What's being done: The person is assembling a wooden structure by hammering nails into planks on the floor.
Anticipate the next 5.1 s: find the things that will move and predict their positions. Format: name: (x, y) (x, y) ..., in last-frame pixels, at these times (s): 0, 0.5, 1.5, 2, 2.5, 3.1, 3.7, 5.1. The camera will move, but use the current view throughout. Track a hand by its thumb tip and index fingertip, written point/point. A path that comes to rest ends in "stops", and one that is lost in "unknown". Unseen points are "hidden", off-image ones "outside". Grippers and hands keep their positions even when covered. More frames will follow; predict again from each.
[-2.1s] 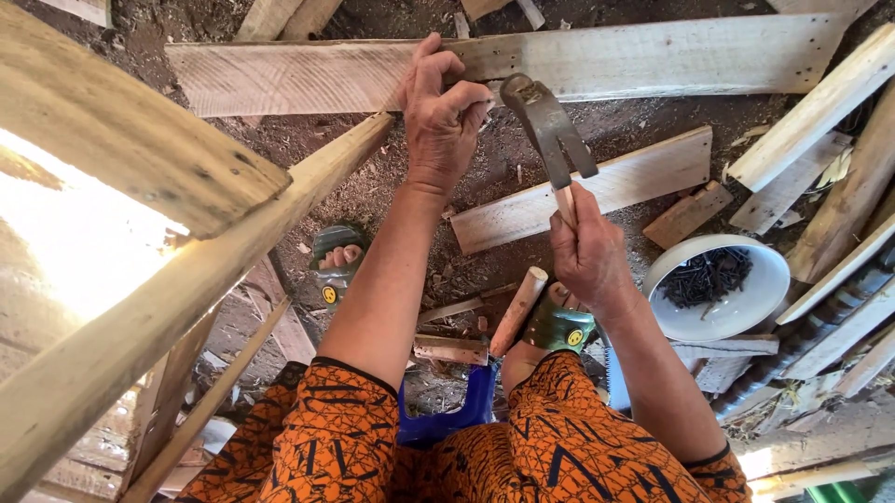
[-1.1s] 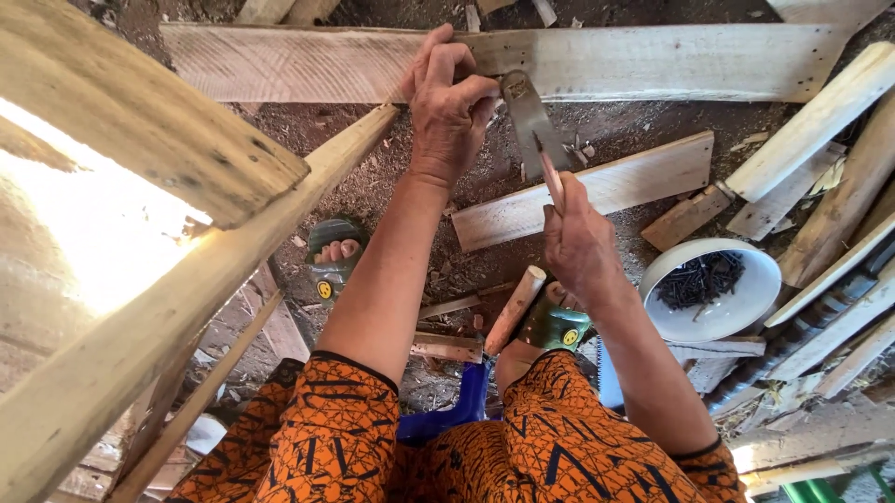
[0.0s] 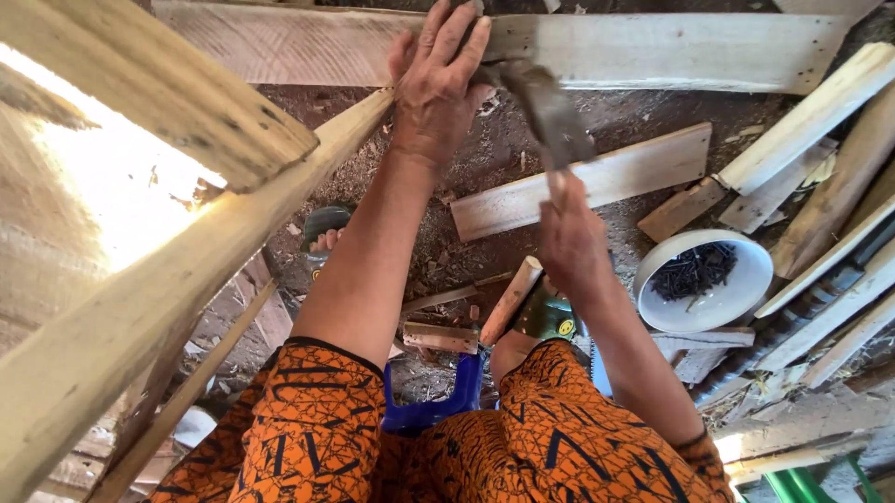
claw hammer with wooden handle: (557, 147) (561, 151) (584, 166) (554, 190) (580, 159) (681, 258) (735, 329) (632, 306)
long joined wooden plank: (498, 50) (498, 50) (498, 50) (498, 50) (498, 50) (522, 50) (664, 24) (607, 33)
left hand: (480, 82)/(490, 24) (491, 85)/(487, 20) (472, 84)/(494, 22) (466, 85)/(494, 22) (459, 79)/(487, 17) (498, 85)/(540, 7) (683, 33)/outside (600, 18)/outside
right hand: (550, 203)/(550, 189) (553, 198)/(560, 164) (567, 224)/(567, 202) (553, 234)/(549, 194) (564, 215)/(576, 162) (638, 300)/(647, 271) (691, 350)/(703, 323) (609, 338)/(620, 325)

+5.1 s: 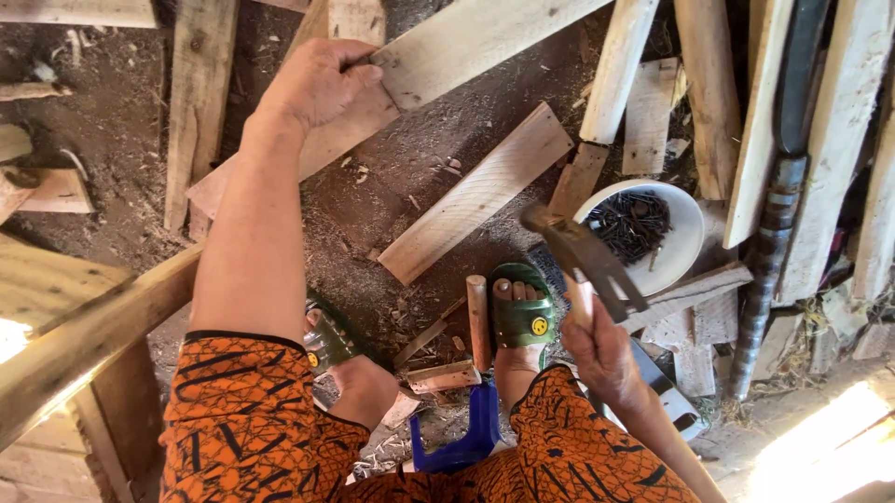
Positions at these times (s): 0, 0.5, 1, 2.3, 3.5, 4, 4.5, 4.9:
claw hammer with wooden handle: (580, 282) (546, 292) (530, 286) (544, 264) (530, 266) (489, 273) stops
long joined wooden plank: (399, 75) (410, 62) (408, 45) (441, 92) (306, 156) stops
left hand: (373, 76)/(375, 51) (401, 53)/(398, 36) (407, 28)/(412, 18) (413, 143)/(396, 56) (345, 209)/(328, 211) (319, 289)/(303, 255) (200, 451)/(206, 438) (110, 477)/(151, 441)
right hand: (572, 326)/(573, 308) (536, 328)/(533, 304) (529, 332)/(526, 309) (541, 320)/(546, 302) (544, 309)/(549, 282) (510, 287)/(519, 261) (519, 34)/(519, 44) (129, 191)/(140, 198)

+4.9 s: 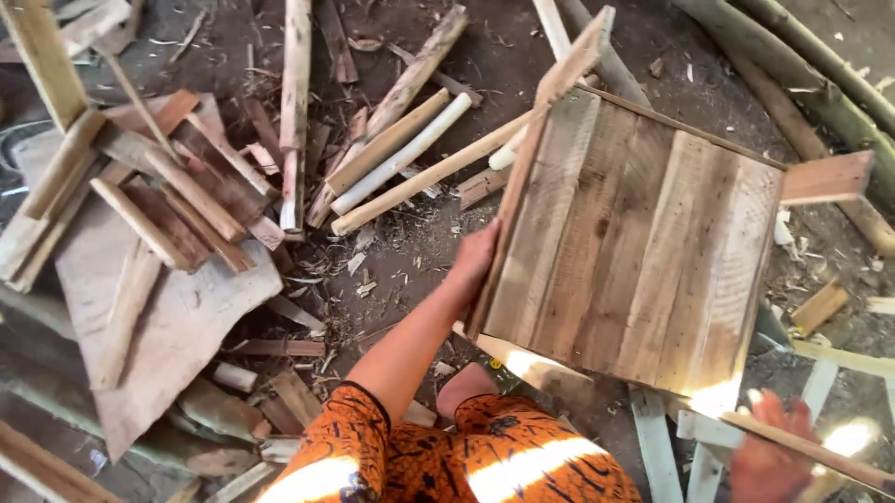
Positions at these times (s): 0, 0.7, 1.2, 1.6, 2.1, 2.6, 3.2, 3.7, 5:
long joined wooden plank: (811, 398) (811, 398) (811, 398) (811, 398) (811, 398) (811, 398) (724, 394) (657, 355) (657, 355)
wooden slatted table frame with legs: (636, 245) (570, 226) (690, 304) (795, 372) stops
white bowl of nails: outside outside outside outside outside outside outside outside (779, 468)
left hand: (492, 220)/(501, 240) (443, 119)/(437, 113) unknown
right hand: (790, 425)/(782, 422) (804, 371)/(801, 367) outside/(819, 477) outside/(662, 495) (687, 439)/(724, 430) (676, 404)/(711, 399) (664, 388)/(710, 379) (665, 387)/(705, 386) (741, 478)/(747, 475)

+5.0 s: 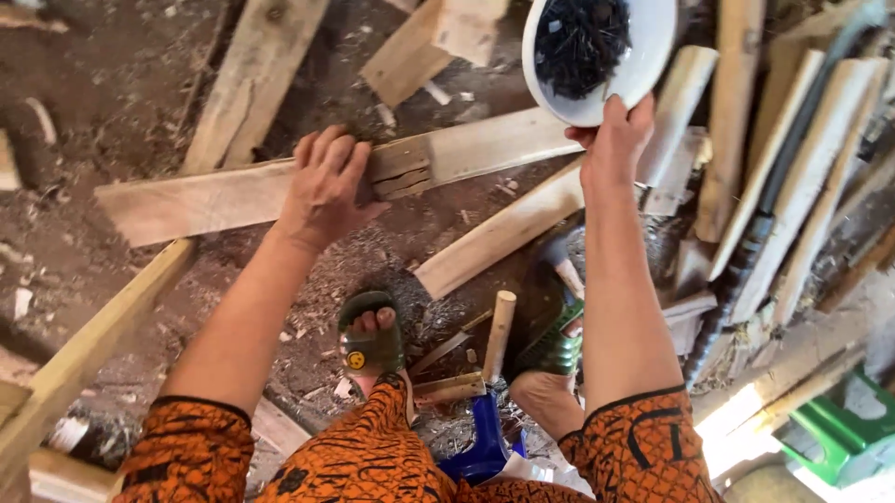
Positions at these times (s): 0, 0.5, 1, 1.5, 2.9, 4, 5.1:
claw hammer with wooden handle: (566, 272) (565, 278) (548, 282) (548, 282) (548, 282) (548, 282) (613, 258)
white bowl of nails: (598, 49) (519, 84) stops
small dark nail: hidden hidden hidden hidden (568, 89) hidden (396, 180)
left hand: (378, 202)/(368, 142) (389, 188)/(370, 132) (388, 198)/(368, 131) (383, 192)/(381, 136) (379, 202)/(375, 140) (366, 197)/(376, 182) (395, 175)/(391, 177)
right hand: (615, 100)/(622, 75) (578, 283)/(578, 260) (504, 160)/(485, 143) (494, 162)/(487, 133) (581, 76)/(568, 78) (561, 148)/(574, 140) (596, 256)/(618, 240)

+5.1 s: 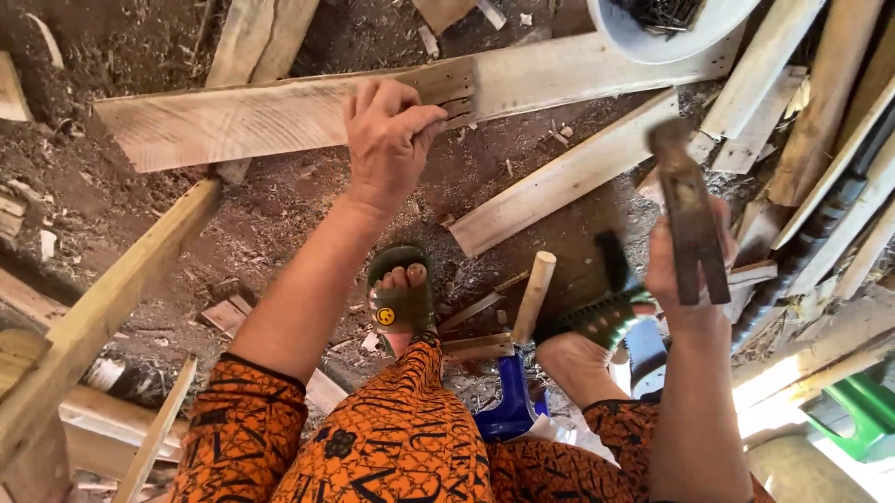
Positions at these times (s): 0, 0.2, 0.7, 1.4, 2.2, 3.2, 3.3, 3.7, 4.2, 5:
claw hammer with wooden handle: (691, 224) (601, 210) (557, 205) (519, 186) (510, 175) (487, 171) (495, 175) (502, 179) (500, 202) (525, 220)
left hand: (447, 112)/(443, 115) (441, 108)/(438, 111) (433, 109)/(433, 119) (443, 110)/(439, 118) (440, 114)/(438, 120) (446, 113)/(435, 124) (441, 111)/(434, 125) (437, 117)/(433, 116) (439, 135)/(428, 70) (448, 133)/(428, 75)
right hand: (664, 220)/(699, 203) (573, 227)/(569, 205) (530, 224)/(529, 199) (507, 210)/(507, 192) (497, 202)/(501, 173) (481, 195)/(489, 158) (485, 197)/(492, 166) (490, 196)/(492, 178) (490, 217)/(491, 197) (508, 235)/(509, 218)

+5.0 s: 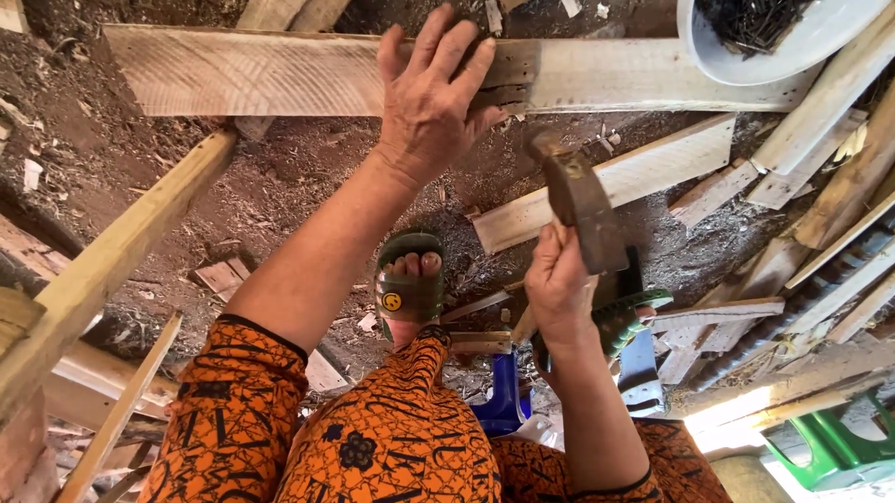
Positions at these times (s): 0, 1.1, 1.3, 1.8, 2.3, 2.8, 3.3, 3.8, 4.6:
claw hammer with wooden handle: (573, 217) (530, 157) (562, 171) (551, 184) (534, 162) (572, 196) (650, 213) (564, 183) (656, 198)
long joined wooden plank: (473, 75) (473, 75) (473, 75) (473, 75) (473, 75) (478, 81) (447, 70) (468, 69) (467, 57)
left hand: (499, 109)/(493, 42) (478, 113)/(497, 35) (487, 112)/(493, 38) (498, 94)/(495, 34) (484, 89)/(494, 32) (480, 114)/(490, 32) (470, 113)/(491, 25) (463, 110)/(472, 20) (475, 101)/(497, 9)
right hand: (550, 229)/(553, 212) (514, 175)/(539, 141) (535, 194)/(541, 167) (524, 202)/(536, 182) (514, 195)/(519, 172) (537, 249)/(562, 207) (590, 249)/(631, 208) (537, 242)/(562, 198) (606, 240)/(643, 204)

